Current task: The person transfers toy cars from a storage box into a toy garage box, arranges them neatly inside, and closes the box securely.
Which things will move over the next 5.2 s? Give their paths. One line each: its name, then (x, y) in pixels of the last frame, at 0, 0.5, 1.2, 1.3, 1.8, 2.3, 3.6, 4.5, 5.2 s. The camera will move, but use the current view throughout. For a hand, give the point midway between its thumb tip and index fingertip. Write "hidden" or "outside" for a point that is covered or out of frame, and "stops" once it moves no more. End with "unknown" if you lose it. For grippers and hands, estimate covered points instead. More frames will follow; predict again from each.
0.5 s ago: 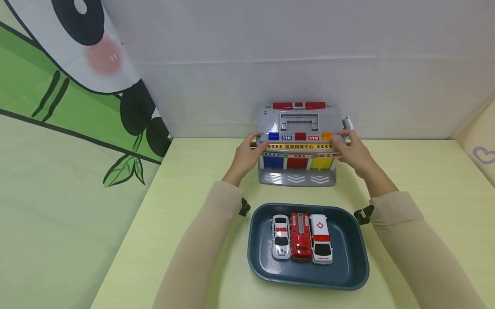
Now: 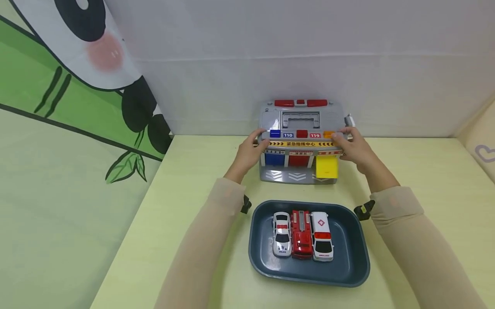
right hand: (328, 133) (327, 133) (330, 137) (331, 138) (334, 147) (335, 156) (328, 208) (319, 228) (312, 230)

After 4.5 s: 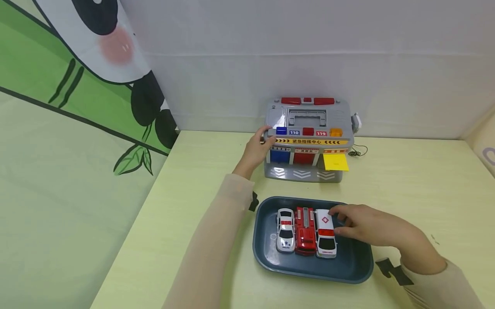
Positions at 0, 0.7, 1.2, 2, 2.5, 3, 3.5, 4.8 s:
white toy ambulance: (326, 233) (325, 234) (325, 234) (326, 237) (326, 236) (327, 236) (331, 233) (348, 212)
right hand: (324, 225) (316, 226) (315, 226) (316, 229) (317, 229) (316, 230) (320, 224) (339, 200)

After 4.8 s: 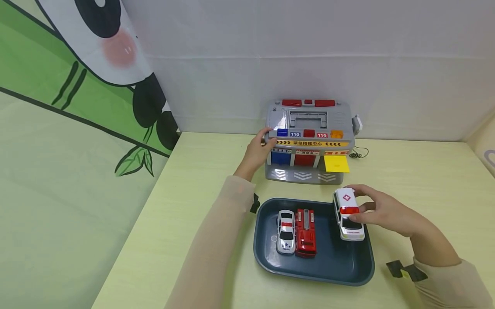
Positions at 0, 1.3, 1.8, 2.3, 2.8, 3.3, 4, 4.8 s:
white toy ambulance: (349, 215) (354, 202) (354, 196) (351, 191) (345, 188) (336, 186) (329, 185) (328, 181)
right hand: (340, 202) (348, 189) (349, 186) (345, 181) (339, 177) (333, 175) (324, 174) (322, 172)

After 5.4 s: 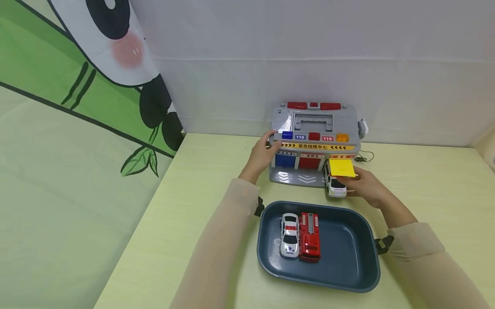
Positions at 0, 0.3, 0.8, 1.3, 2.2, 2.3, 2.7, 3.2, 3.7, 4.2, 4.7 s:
right hand: (330, 173) (332, 173) (335, 172) (334, 178) (333, 178) (333, 178) (338, 167) (342, 162) (341, 153) (335, 150) (335, 151)

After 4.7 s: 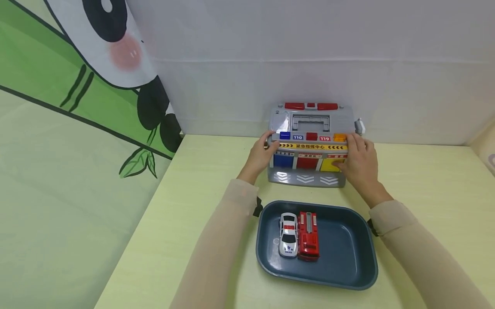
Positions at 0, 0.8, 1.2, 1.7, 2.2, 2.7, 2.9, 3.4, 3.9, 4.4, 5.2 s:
right hand: (332, 151) (330, 153) (326, 151) (311, 150) (310, 141) (312, 135) (311, 136) (312, 142) (311, 141) (314, 148) (317, 164)

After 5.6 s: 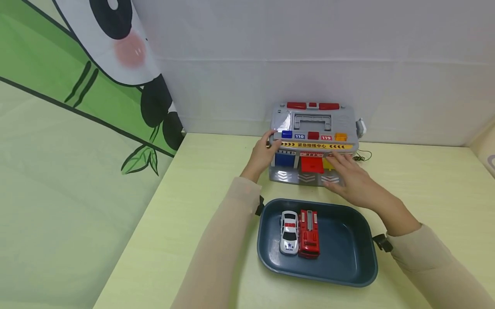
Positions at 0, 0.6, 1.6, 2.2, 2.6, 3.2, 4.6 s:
right hand: (318, 171) (314, 195) (306, 227) (305, 230) (302, 225) stops

